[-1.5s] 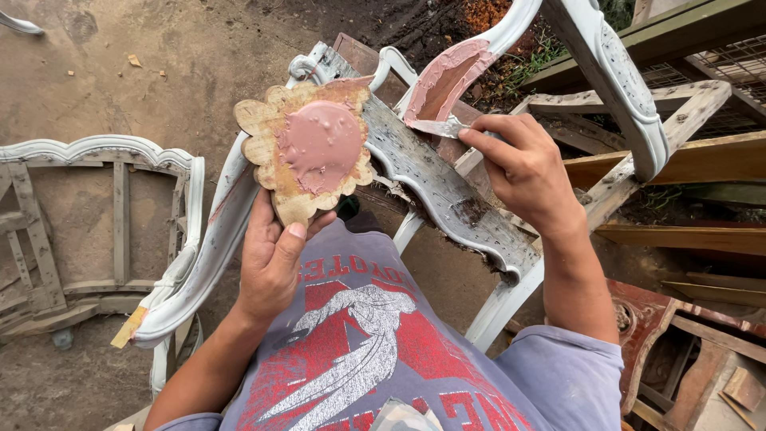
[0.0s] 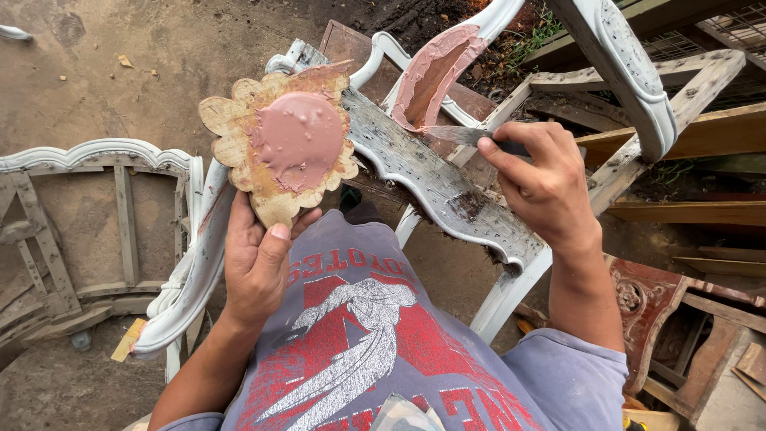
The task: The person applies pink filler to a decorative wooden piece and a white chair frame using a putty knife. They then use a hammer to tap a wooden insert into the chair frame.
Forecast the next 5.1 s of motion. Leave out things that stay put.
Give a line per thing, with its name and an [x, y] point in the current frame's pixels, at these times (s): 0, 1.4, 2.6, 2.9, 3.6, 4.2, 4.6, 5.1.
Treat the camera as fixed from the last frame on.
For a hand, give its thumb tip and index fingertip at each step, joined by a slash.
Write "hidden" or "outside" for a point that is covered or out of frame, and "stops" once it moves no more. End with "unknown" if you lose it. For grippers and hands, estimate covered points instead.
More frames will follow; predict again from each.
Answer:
scalloped wooden palette with pink filler: [287, 144] [308, 137] [307, 139] [306, 138] [312, 140] [300, 136] [299, 137] [320, 135]
black-handled putty knife: [481, 139] [450, 155] [512, 66] [511, 74] [488, 98] [491, 84] [463, 150] [378, 183]
left hand: [283, 223]/[264, 165] [298, 214]/[288, 158] [301, 218]/[283, 156] [301, 219]/[285, 158] [305, 218]/[292, 159] [299, 218]/[283, 156] [296, 215]/[280, 154] [309, 217]/[296, 157]
right hand: [497, 159]/[480, 145] [472, 179]/[458, 159] [529, 102]/[524, 73] [527, 106]/[521, 75] [501, 126]/[492, 99] [510, 119]/[503, 93] [480, 178]/[471, 158] [417, 210]/[398, 195]

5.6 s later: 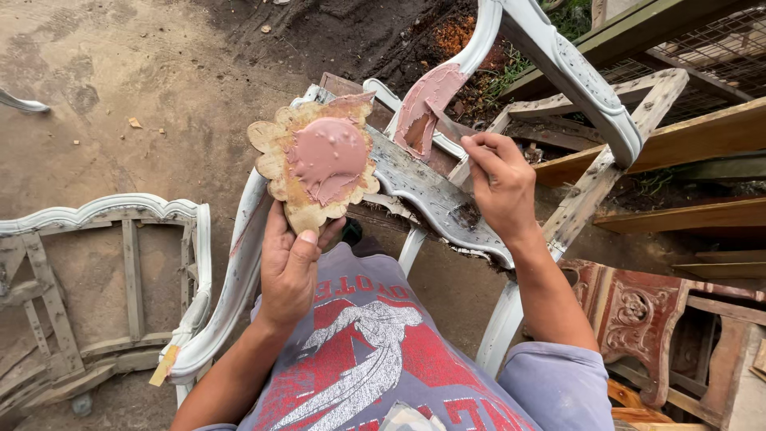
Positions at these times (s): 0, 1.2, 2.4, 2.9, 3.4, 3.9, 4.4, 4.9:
scalloped wooden palette with pink filler: [316, 162] [293, 146] [299, 161] [292, 154] stops
black-handled putty knife: [460, 134] [466, 126] [460, 133] [434, 164] [452, 136] [451, 133] [446, 134] [451, 152]
left hand: [310, 229]/[299, 181] [287, 208]/[268, 161] [297, 228]/[278, 177] [293, 221]/[286, 179] [277, 217]/[258, 168] [284, 224]/[265, 175] stops
right hand: [471, 159]/[466, 140] [473, 139]/[475, 110] [473, 155]/[464, 138] [465, 190]/[453, 172] [458, 142]/[457, 117] [464, 162]/[455, 143] [469, 162]/[455, 140] [466, 176]/[451, 154]

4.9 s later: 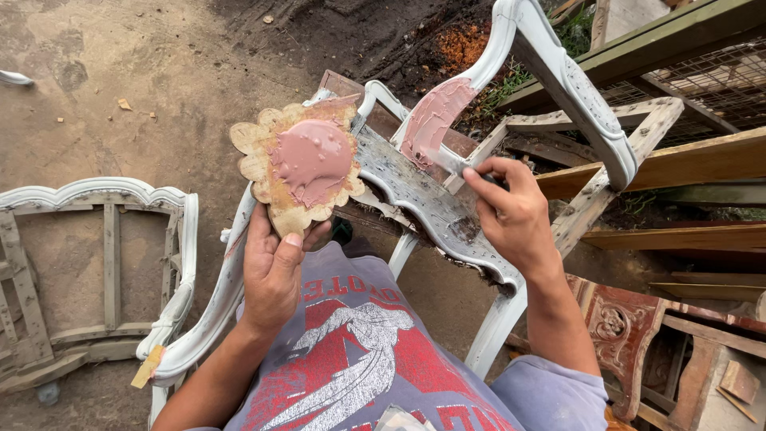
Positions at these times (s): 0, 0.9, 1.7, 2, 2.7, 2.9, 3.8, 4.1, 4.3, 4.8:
scalloped wooden palette with pink filler: [299, 164] [299, 163] [300, 161] [303, 162] [304, 163] [299, 166] [282, 175] [289, 180] [291, 182] [346, 216]
black-handled putty knife: [464, 169] [472, 160] [466, 181] [479, 184] [456, 171] [471, 151] [489, 85] [497, 85] [512, 63] [618, 174]
left hand: [295, 232]/[278, 180] [294, 233]/[277, 182] [292, 232]/[275, 180] [294, 232]/[275, 179] [293, 233]/[276, 179] [292, 235]/[274, 182] [276, 244]/[259, 194] [278, 245]/[261, 193] [280, 249]/[263, 195] [311, 260]/[310, 205]
right hand: [477, 193]/[465, 171] [487, 183]/[472, 166] [472, 196]/[466, 187] [488, 201]/[480, 186] [475, 190]/[463, 174] [486, 171]/[472, 156] [502, 111]/[496, 91] [503, 111]/[498, 92] [512, 89]/[508, 69] [588, 180]/[601, 168]

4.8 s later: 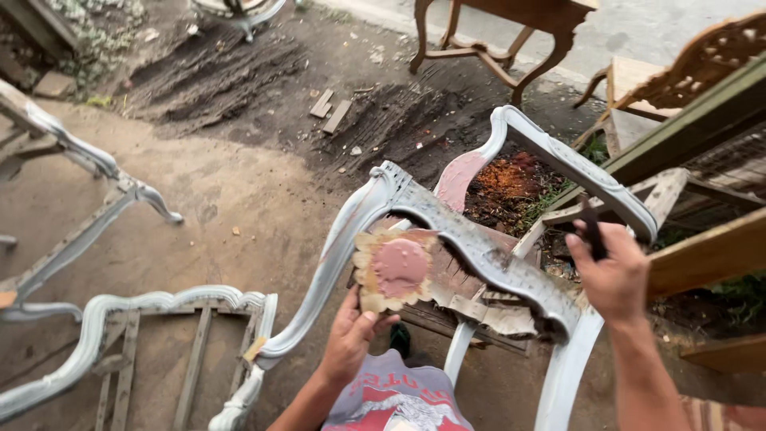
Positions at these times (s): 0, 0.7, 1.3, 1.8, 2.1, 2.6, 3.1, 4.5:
scalloped wooden palette with pink filler: [395, 268] [499, 427] outside outside outside stops
black-handled putty knife: [591, 230] outside outside outside outside outside outside outside
left hand: [372, 313]/[371, 275] outside/[476, 408] outside outside outside outside outside outside
right hand: [570, 237]/[579, 228] outside outside outside outside outside outside outside

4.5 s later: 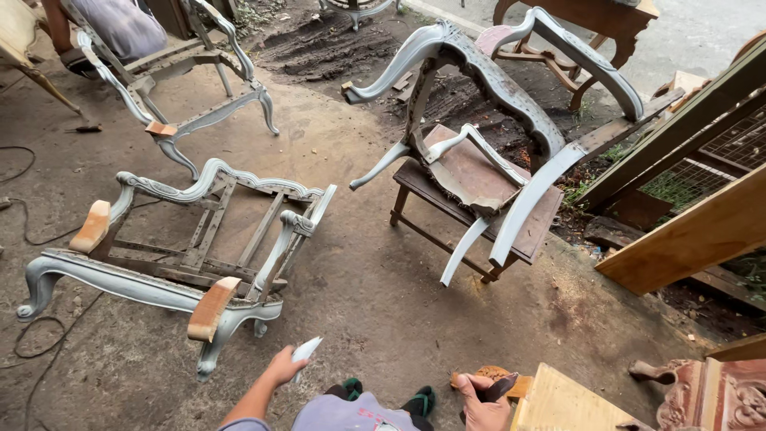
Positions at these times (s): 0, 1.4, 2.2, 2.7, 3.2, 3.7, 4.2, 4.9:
black-handled putty knife: [497, 389] [515, 324] [484, 330] [527, 405] outside outside outside [531, 394]
curved wooden insert with one white side: [305, 351] [311, 313] [455, 218] [526, 303] [533, 381] [540, 404] [537, 408] [551, 337]
left hand: [319, 356]/[301, 341] [306, 326]/[290, 320] [420, 253]/[432, 272] [453, 318]/[455, 345] [474, 376]/[470, 397] [482, 399]/[473, 419] [482, 405]/[473, 425] [487, 364]/[487, 396]
right hand: [461, 373]/[464, 374] [503, 316]/[499, 296] [466, 315]/[478, 321] [515, 393]/[529, 401] outside outside outside [531, 410]/[540, 399]

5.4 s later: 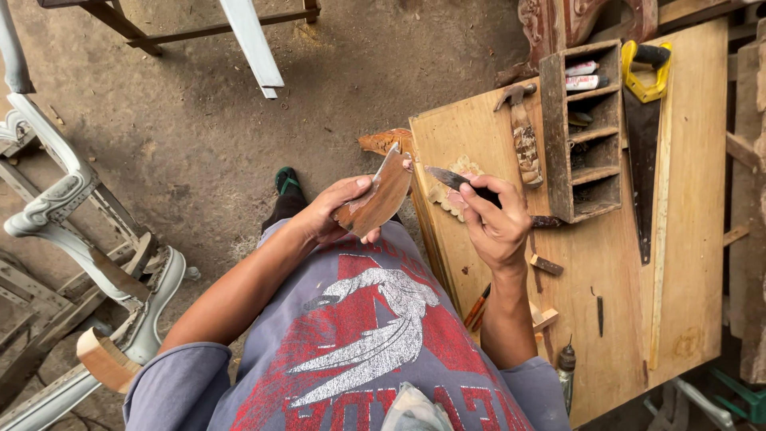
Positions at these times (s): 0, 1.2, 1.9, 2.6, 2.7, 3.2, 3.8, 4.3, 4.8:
black-handled putty knife: [460, 182] [450, 155] [443, 160] [421, 181] [419, 171] [441, 171] [422, 157] [415, 182] [427, 191]
curved wooden insert with one white side: [378, 195] [376, 197] [375, 193] [373, 183] [376, 183] [375, 180] [375, 182] [368, 173] [369, 170]
left hand: [363, 177]/[392, 188] [360, 183]/[396, 183] [358, 179]/[395, 182] [355, 169]/[390, 172] [355, 169]/[391, 172] [356, 167]/[391, 168] [359, 170]/[392, 170] [350, 163]/[384, 160] [348, 160]/[379, 157]
right hand: [466, 198]/[461, 184] [461, 174]/[450, 157] [459, 174]/[446, 156] [440, 195]/[430, 178] [433, 191]/[426, 174] [453, 187]/[442, 171] [446, 177]/[428, 156] [434, 197]/[422, 181] [440, 206]/[428, 190]

